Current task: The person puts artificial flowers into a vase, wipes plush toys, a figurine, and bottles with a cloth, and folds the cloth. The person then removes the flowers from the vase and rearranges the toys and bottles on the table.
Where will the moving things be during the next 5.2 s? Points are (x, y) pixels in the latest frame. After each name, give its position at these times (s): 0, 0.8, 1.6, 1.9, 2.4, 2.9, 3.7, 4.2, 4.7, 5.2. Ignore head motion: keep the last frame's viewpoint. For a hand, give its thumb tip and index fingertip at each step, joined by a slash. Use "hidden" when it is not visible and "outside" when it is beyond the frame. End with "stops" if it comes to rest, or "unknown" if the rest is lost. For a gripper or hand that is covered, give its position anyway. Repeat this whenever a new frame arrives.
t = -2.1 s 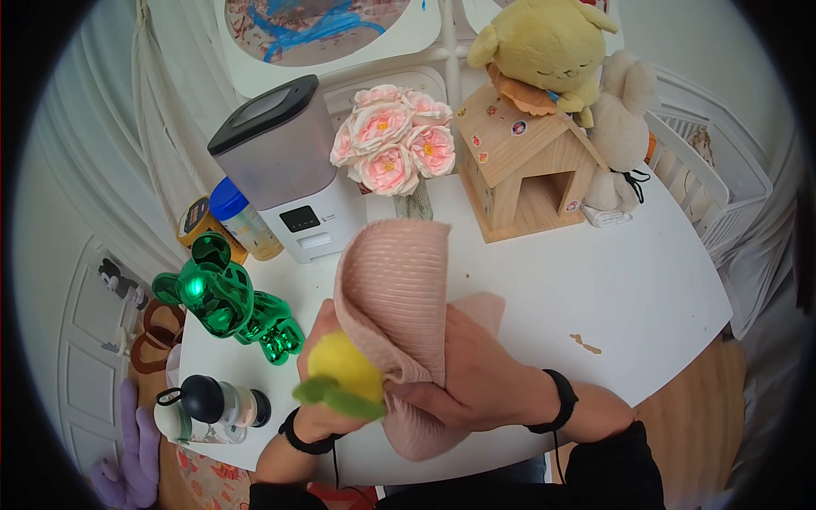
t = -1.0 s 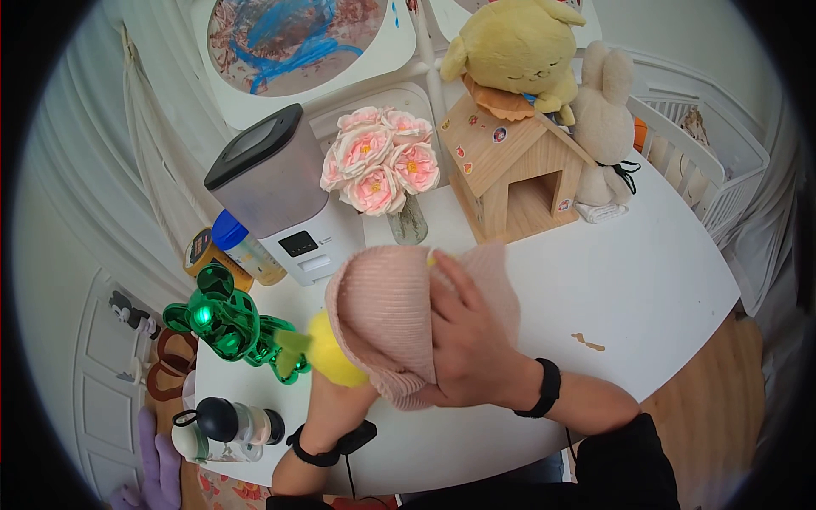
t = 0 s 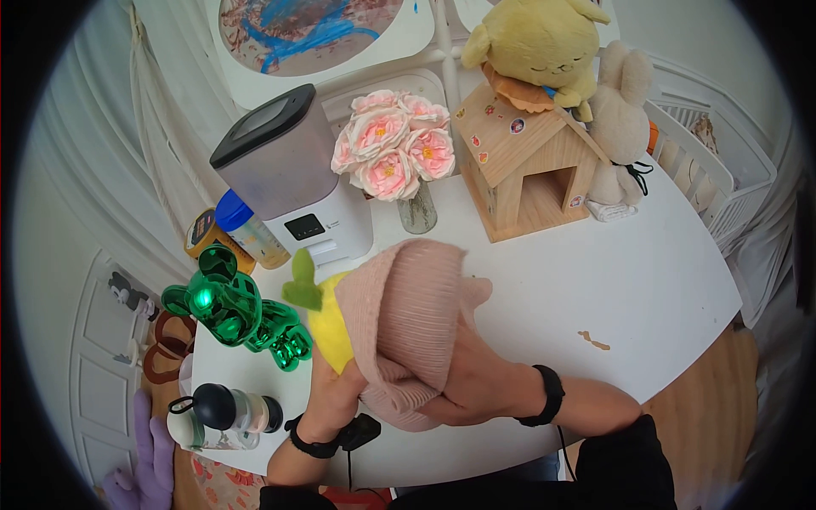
yellow pear-shaped plush toy: (334, 326) (353, 301) (350, 370) (374, 301) (350, 392) (378, 316) (343, 433) (361, 325) (366, 405) (347, 294)
pink cloth: (405, 321) (457, 289) (444, 332) (489, 288) (413, 365) (470, 284) (413, 372) (489, 295) (419, 362) (432, 314)
left hand: (370, 358)/(364, 306) (305, 309)/(309, 271) (285, 369)/(288, 305) (320, 312)/(330, 274) (365, 420)/(358, 374) (321, 318)/(326, 274) (339, 447)/(345, 408) (343, 339)/(347, 296) (398, 408)/(386, 377) (327, 352)/(324, 287)
right hand: (397, 403)/(367, 335) (456, 294)/(449, 269) (431, 276)/(408, 277) (464, 298)/(464, 247) (392, 383)/(379, 338) (464, 254)/(458, 235) (385, 413)/(363, 334) (449, 307)/(454, 265) (406, 392)/(380, 344) (402, 336)/(398, 274)

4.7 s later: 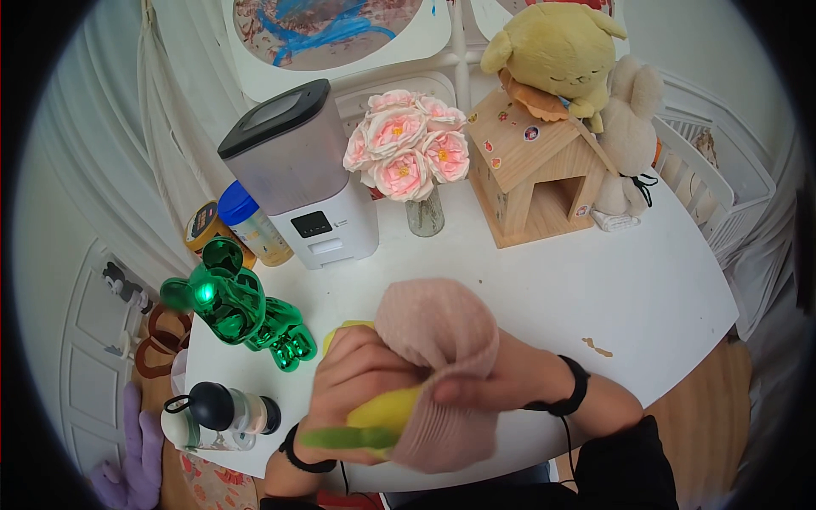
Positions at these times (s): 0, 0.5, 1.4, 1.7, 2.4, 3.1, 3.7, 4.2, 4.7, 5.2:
yellow pear-shaped plush toy: (385, 408) (369, 292) (381, 299) (358, 326) (342, 330) (417, 279) (387, 402) (403, 429) (579, 296) (587, 202)
pink cloth: (444, 363) (456, 315) (477, 334) (447, 362) (447, 341) (536, 267) (474, 331) (570, 377) (631, 393) (631, 393)
left hand: (415, 411)/(404, 379) (348, 353)/(340, 285) (338, 306)/(365, 275) (364, 353)/(372, 301) (250, 342)/(268, 298) (347, 306)/(349, 268) (369, 420)/(378, 320) (304, 474)/(332, 379) (560, 392)/(526, 265) (593, 208)/(555, 174)
right hand: (433, 394)/(401, 346) (426, 337)/(421, 274) (458, 365)/(432, 291) (422, 391)/(400, 319) (445, 357)/(402, 322) (518, 267)/(500, 235) (449, 345)/(431, 287) (563, 375)/(545, 303) (622, 345)/(618, 279) (627, 238)/(620, 202)

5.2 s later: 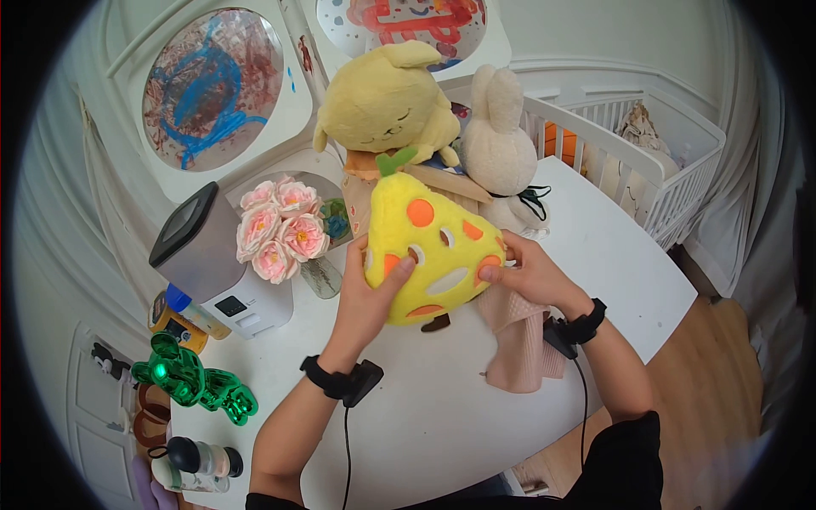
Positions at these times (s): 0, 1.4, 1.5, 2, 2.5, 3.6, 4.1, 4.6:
pink cloth: (520, 342) (436, 435) (407, 450) (362, 454) (446, 449) (242, 418) (232, 433) (216, 427)
shiny green bear figurine: (194, 382) (194, 382) (194, 382) (194, 382) (188, 382) (227, 403) (221, 410) (202, 373)
left hand: (413, 265)/(383, 237) (414, 447)/(413, 414) (369, 440)/(371, 422) (193, 406)/(156, 393) (184, 379)/(166, 373) (245, 429)/(199, 379) (226, 424)/(202, 399) (261, 434)/(220, 404)
right hand: (480, 278)/(477, 238) (428, 419)/(421, 384) (413, 454)/(408, 389) (408, 453)/(383, 437) (485, 399)/(452, 396) (241, 431)/(227, 371) (241, 485)/(221, 423) (227, 454)/(201, 408)

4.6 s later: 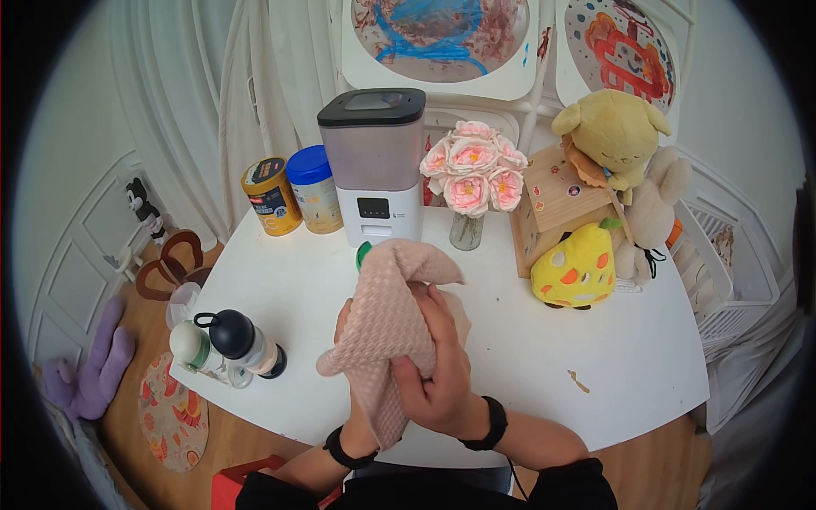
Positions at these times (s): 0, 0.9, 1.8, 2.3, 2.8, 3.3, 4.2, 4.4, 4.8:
pink cloth: (389, 325) (399, 331) (389, 312) (388, 330) (362, 329) (369, 344) (410, 352) (413, 338) (386, 329)
shiny green bear figurine: (365, 258) (368, 322) hidden hidden hidden hidden (373, 314) (362, 319) (341, 327)
left hand: (416, 349)/(364, 300) (406, 367)/(344, 322) (426, 387)/(413, 332) (358, 428)/(341, 381) (378, 359)/(360, 309) (391, 397)/(383, 320) (404, 361)/(343, 299) (376, 375)/(316, 314) (376, 367)/(333, 295)
right hand: (392, 362)/(414, 297) (414, 310)/(431, 293) (367, 413)/(365, 342) (370, 356)/(350, 321) (392, 367)/(371, 306) (347, 284)/(327, 276) (378, 394)/(410, 314) (391, 345)/(406, 290) (392, 304)/(377, 286)

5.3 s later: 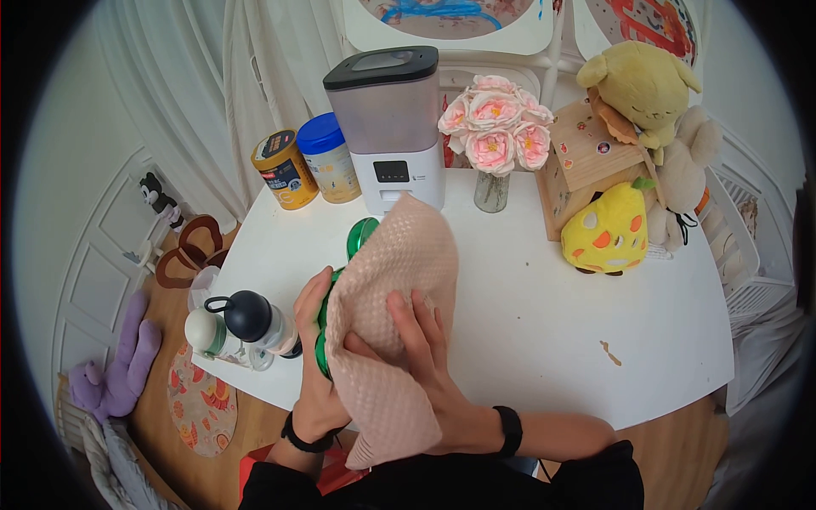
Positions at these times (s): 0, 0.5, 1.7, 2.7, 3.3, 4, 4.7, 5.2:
pink cloth: (393, 319) (358, 299) (319, 335) (438, 366) (465, 366) (548, 355) (479, 319) (545, 340)
shiny green bear figurine: (334, 306) (324, 336) hidden (368, 317) (389, 348) (486, 320) (427, 411) (484, 346)
left hand: (389, 362)/(327, 284) (376, 358)/(314, 293) (323, 351)/(275, 315) (341, 361)/(303, 286) (430, 403)/(330, 319) (437, 312)/(442, 280) (438, 321)/(470, 285) (451, 303)/(458, 306)
right hand: (361, 405)/(364, 324) (349, 325)/(344, 274) (335, 313)/(310, 274) (394, 403)/(388, 391) (420, 398)/(411, 375) (501, 379)/(508, 342) (451, 378)/(447, 274) (483, 351)/(486, 282)

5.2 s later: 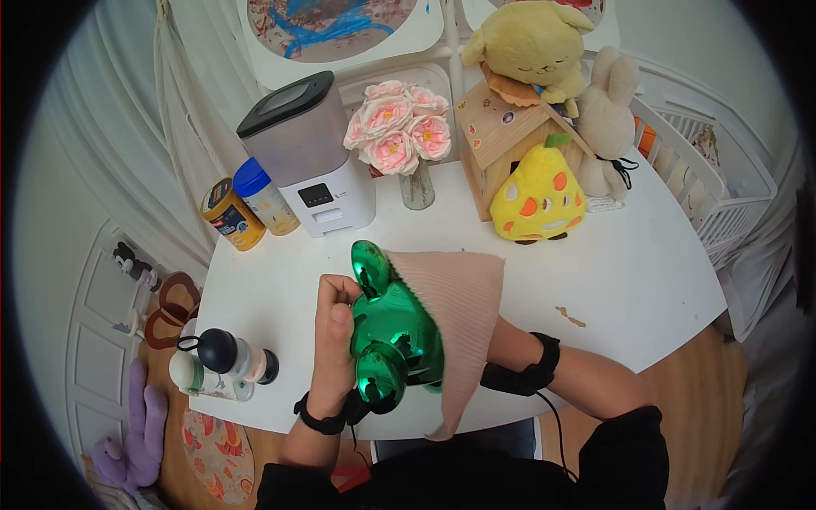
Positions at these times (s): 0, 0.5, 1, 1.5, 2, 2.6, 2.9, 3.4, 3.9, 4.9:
pink cloth: (459, 319) (475, 350) (487, 347) (428, 295) (431, 253) (393, 246) (394, 236) (426, 211) (450, 232) (446, 203)
shiny green bear figurine: (393, 334) (412, 362) (426, 333) (325, 259) (329, 240) (282, 207) (280, 207) (342, 251) (375, 249) (402, 286)
left hand: (334, 299)/(365, 302) (326, 335)/(375, 322) (388, 367)/(412, 345) (393, 307)/(381, 277) (404, 292)/(385, 248) (270, 233)/(321, 188) (297, 240)/(345, 190) (365, 304)/(342, 265) (387, 306)/(367, 267) (393, 334)/(417, 294)
right hand: (399, 340)/(384, 275) (426, 354)/(416, 314) (409, 339)/(406, 288) (391, 353)/(388, 296) (351, 283)/(344, 222) (365, 269)/(349, 209) (345, 293)/(327, 203) (370, 300)/(369, 178) (385, 320)/(386, 166) (429, 218)/(431, 185)

